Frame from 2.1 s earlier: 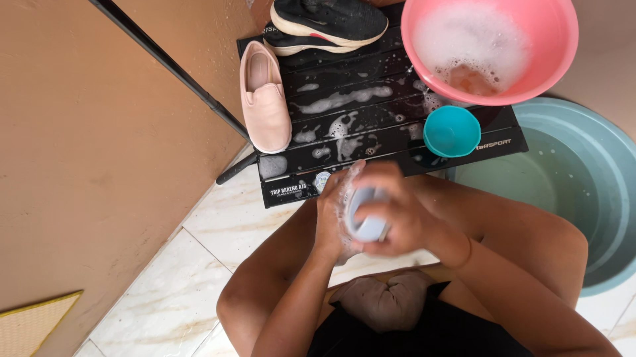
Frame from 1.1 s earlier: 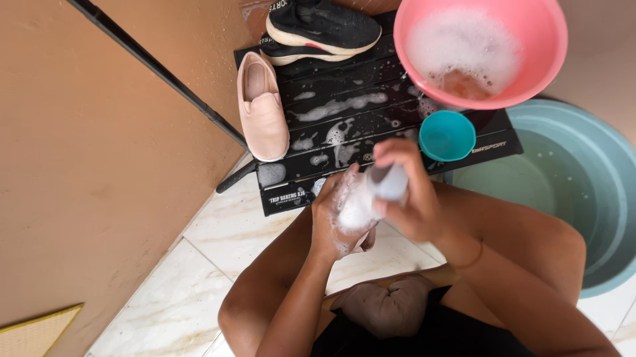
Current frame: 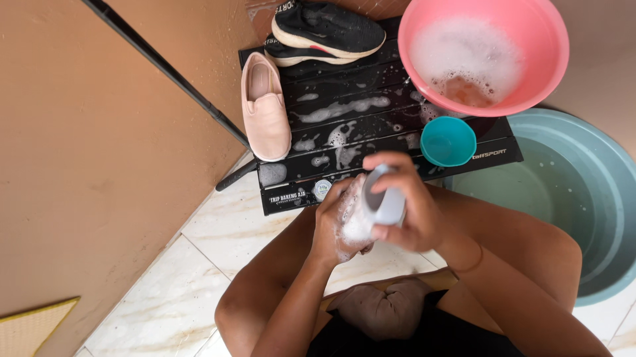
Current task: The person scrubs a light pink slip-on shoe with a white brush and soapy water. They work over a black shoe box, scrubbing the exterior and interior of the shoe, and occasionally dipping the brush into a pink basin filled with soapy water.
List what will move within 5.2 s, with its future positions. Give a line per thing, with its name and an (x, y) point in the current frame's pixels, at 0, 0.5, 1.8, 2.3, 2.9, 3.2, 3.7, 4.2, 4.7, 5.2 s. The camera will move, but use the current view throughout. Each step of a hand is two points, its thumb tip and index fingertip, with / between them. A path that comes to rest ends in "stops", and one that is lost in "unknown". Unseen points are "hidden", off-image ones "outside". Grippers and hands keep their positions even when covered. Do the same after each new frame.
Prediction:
light pink slip-on shoe: (356, 212) (354, 208) (341, 201) (347, 200) (353, 195) (354, 192) (358, 194) (359, 193) (357, 193) (361, 200)
white scrub brush: (383, 198) (386, 201) (394, 163) (378, 221) (388, 215) (391, 213) (392, 215) (391, 215) (392, 220) (419, 199)
left hand: (383, 223)/(360, 177) (378, 220)/(349, 169) (351, 192)/(310, 149) (338, 181)/(318, 165) (323, 171)/(333, 169) (367, 203)/(323, 150) (366, 194)/(331, 152) (360, 193)/(328, 152) (359, 189)/(324, 149) (377, 213)/(346, 163)
right hand: (369, 231)/(373, 190) (372, 232)/(377, 191) (385, 163)/(392, 140) (371, 244)/(347, 211) (385, 239)/(360, 209) (388, 232)/(362, 198) (389, 235)/(365, 197) (385, 237)/(361, 198) (387, 246)/(361, 201) (413, 227)/(397, 180)

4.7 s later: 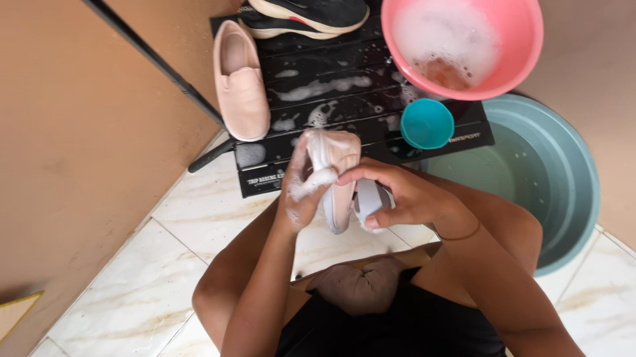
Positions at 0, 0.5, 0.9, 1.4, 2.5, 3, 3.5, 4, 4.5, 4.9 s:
light pink slip-on shoe: (338, 177) (342, 184) (344, 195) (346, 193) (339, 193) (342, 192) (346, 193) (345, 195) (349, 198) (346, 201)
white scrub brush: (373, 203) (400, 182) (371, 162) (369, 155) (365, 177) (371, 159) (371, 152) (372, 152) (371, 155) (370, 170)
left hand: (340, 172)/(304, 131) (357, 196)/(327, 146) (363, 202)/(348, 162) (365, 203)/(349, 167) (361, 199)/(344, 164) (358, 197)/(342, 162) (360, 200)/(345, 161) (360, 205)/(340, 158) (363, 212)/(340, 157) (360, 205)/(335, 159)
right hand: (368, 228)/(342, 184) (394, 209)/(379, 163) (354, 187)/(366, 132) (359, 170)/(365, 134) (353, 206)/(351, 156) (359, 175)/(363, 140) (358, 163)/(364, 132) (360, 162)/(364, 134) (363, 164)/(363, 135) (364, 187)/(361, 149)

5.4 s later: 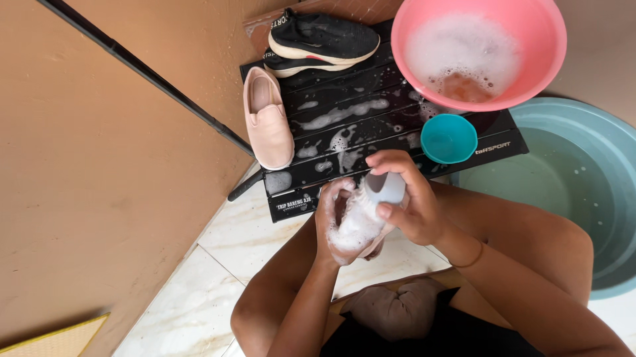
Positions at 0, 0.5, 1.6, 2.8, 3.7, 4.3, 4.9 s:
light pink slip-on shoe: (362, 220) (348, 217) (354, 204) (353, 231) (350, 230) (335, 194) (357, 170)
white scrub brush: (384, 190) (369, 225) (407, 189) (366, 198) (358, 201) (380, 173) (395, 167)
left hand: (376, 221)/(347, 182) (373, 215)/(361, 185) (373, 207)/(333, 171) (379, 217)/(350, 172) (368, 204)/(355, 180) (326, 210)/(315, 191) (350, 209)/(331, 182)
right hand: (375, 205)/(374, 171) (353, 260)/(350, 206) (417, 186)/(383, 157) (356, 230)/(363, 195) (345, 228)/(344, 202) (378, 169)/(379, 147) (385, 178)/(400, 137)

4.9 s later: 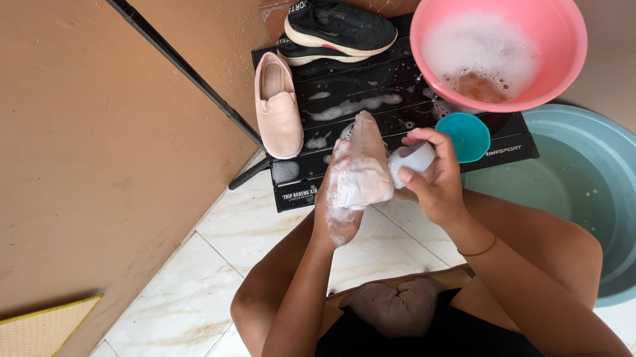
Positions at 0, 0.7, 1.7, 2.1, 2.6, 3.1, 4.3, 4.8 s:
light pink slip-on shoe: (366, 165) (378, 156) (379, 153) (374, 160) (345, 133) stops
white scrub brush: (410, 163) (387, 181) (371, 203) (397, 149) (389, 166) (403, 170) stops
teal plastic cup: (463, 138) (463, 138) (463, 138) (463, 138) (463, 138) (459, 136) (470, 196) (549, 154)
left hand: (357, 203)/(338, 175) (384, 208)/(365, 160) (371, 209)/(362, 165) (363, 207)/(352, 170) (335, 187)/(320, 168) (344, 177)/(334, 161) (459, 179)/(457, 166) (373, 196)/(353, 208)
right hand: (399, 173)/(416, 133) (379, 186)/(406, 147) (355, 233)/(356, 188) (384, 157)/(404, 122) (377, 169)/(382, 136) (432, 160)/(462, 122) (466, 214)/(475, 185) (521, 185)/(547, 118)

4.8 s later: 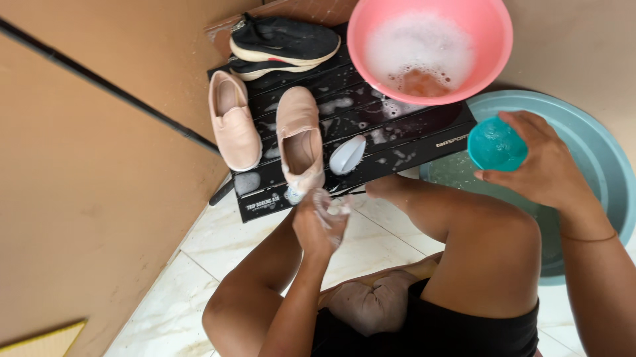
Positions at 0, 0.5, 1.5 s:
light pink slip-on shoe: (300, 141) (316, 142) (335, 145)
teal plastic cup: (497, 145) (383, 139) (360, 153)
left hand: (348, 196)/(330, 208) (337, 187)/(295, 177) (337, 179)/(319, 160)
right hand: (482, 177)/(499, 115) (378, 171)/(377, 106) (360, 184)/(360, 121)

